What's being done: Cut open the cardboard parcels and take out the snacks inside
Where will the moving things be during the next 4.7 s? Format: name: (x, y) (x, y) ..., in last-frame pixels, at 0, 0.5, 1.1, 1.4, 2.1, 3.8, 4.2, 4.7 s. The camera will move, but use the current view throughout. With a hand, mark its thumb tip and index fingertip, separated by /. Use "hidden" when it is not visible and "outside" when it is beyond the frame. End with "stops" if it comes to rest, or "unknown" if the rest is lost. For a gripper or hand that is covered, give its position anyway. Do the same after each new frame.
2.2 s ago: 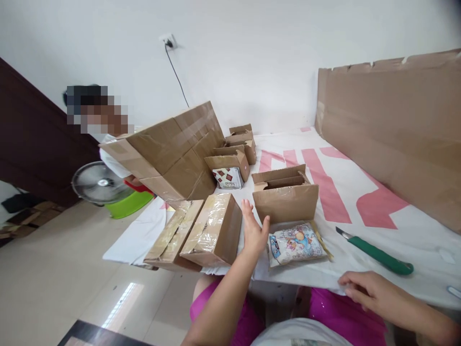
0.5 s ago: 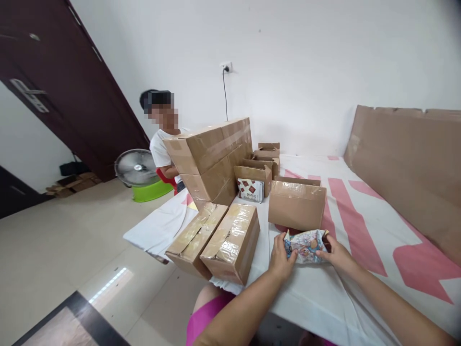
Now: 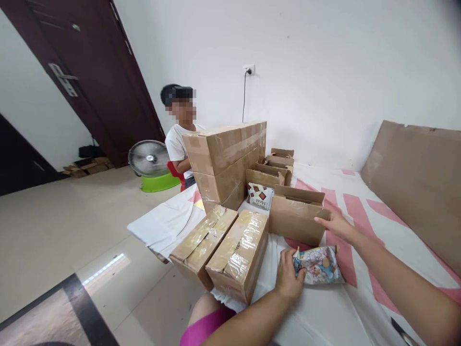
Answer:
colorful snack bag: (319, 265) (313, 268) (319, 272) (294, 230) hidden (257, 223) stops
open cardboard box: (298, 215) (257, 202) (257, 197) stops
taped cardboard parcel: (240, 253) (240, 253) (240, 253) (240, 253) (237, 254) (313, 269) (309, 270) (309, 270)
green utility knife: (402, 334) hidden hidden hidden hidden hidden (328, 261) (396, 290)
left hand: (302, 271)/(298, 252) (303, 273)/(298, 252) (297, 267)/(297, 249) (293, 265)/(291, 251) (297, 273)/(301, 260) (278, 248)/(279, 245) stops
right hand: (313, 216)/(312, 207) (271, 203)/(272, 199) (330, 279)/(321, 265) (303, 239)/(302, 234) (256, 219)/(256, 211) unknown

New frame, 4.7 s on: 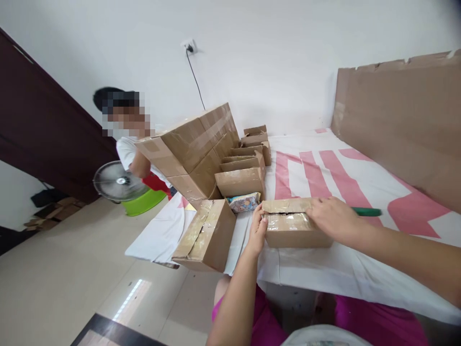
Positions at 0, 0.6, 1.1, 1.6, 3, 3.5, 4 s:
green utility knife: (358, 211) (358, 216) (361, 232) stops
right hand: (319, 212)/(314, 218) (356, 215)/(344, 211) (350, 213)/(344, 212) (305, 200)/(301, 204) (323, 205)/(325, 211) (329, 205)/(333, 212) (341, 221)/(342, 219)

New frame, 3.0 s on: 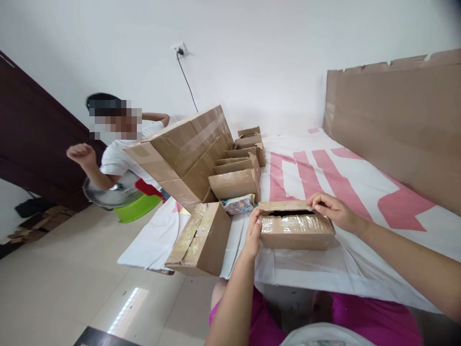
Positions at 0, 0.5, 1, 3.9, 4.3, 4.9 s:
green utility knife: (352, 229) (352, 229) (352, 229) (352, 229) (374, 239) (370, 220)
left hand: (259, 219)/(262, 210) (259, 219)/(262, 209) (259, 218)/(262, 210) (287, 233)/(279, 217) stops
right hand: (314, 205)/(316, 210) (319, 204)/(324, 211) (331, 219)/(333, 217) unknown

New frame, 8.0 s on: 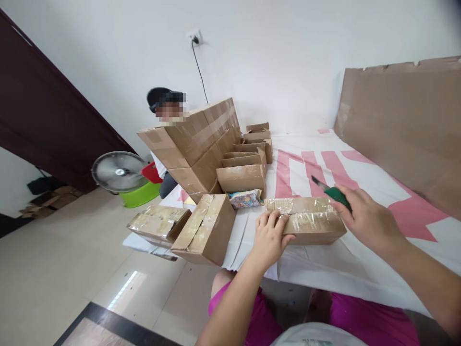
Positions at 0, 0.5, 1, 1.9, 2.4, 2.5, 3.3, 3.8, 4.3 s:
green utility knife: (336, 195) (298, 216) (291, 220) (300, 205) (298, 204) (298, 200) (358, 247) (405, 283) (396, 251)
left hand: (294, 235)/(289, 216) (294, 236)/(288, 218) (292, 232)/(285, 214) (293, 234)/(293, 219) (293, 234)/(295, 218) (293, 233)/(294, 217) (293, 228)/(291, 213) (296, 248)/(297, 243) (287, 228)/(281, 225)
right hand: (329, 206)/(330, 191) (303, 215)/(300, 213) (303, 218)/(297, 217) (299, 216)/(299, 210) (304, 210)/(300, 207) (302, 208)/(301, 206) unknown

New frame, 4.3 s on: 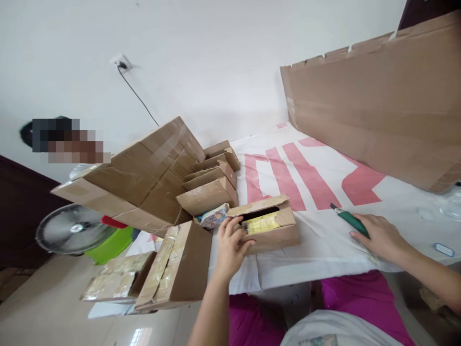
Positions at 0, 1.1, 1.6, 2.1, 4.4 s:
taped cardboard parcel: (264, 225) (300, 245) (257, 230) (228, 219) (225, 206)
green utility knife: (353, 222) hidden hidden hidden (343, 217)
yellow snack box: (262, 224) (288, 230) (288, 233) (301, 215) (271, 238)
left hand: (253, 239)/(247, 237) (285, 275)/(251, 237) unknown
right hand: (354, 228)/(350, 218) (304, 232)/(294, 216) (302, 232)/(295, 213) (320, 215)/(319, 201) (285, 242)/(279, 228)

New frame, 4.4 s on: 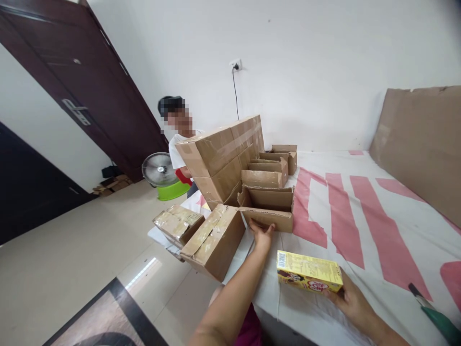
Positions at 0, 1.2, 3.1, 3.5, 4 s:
open cardboard box: (262, 178) (262, 178) (263, 168) (267, 169) (257, 173)
taped cardboard parcel: (267, 209) (269, 194) stops
yellow snack box: (309, 272) (313, 273) (259, 210) stops
left hand: (273, 222)/(250, 215) (298, 284)/(301, 252) (284, 248)/(271, 227) (287, 249)/(275, 229) (288, 257)/(281, 235)
right hand: (325, 287)/(320, 266) (323, 287)/(320, 267) (276, 168)/(278, 168) (279, 170)/(283, 169) (251, 206)/(249, 186)

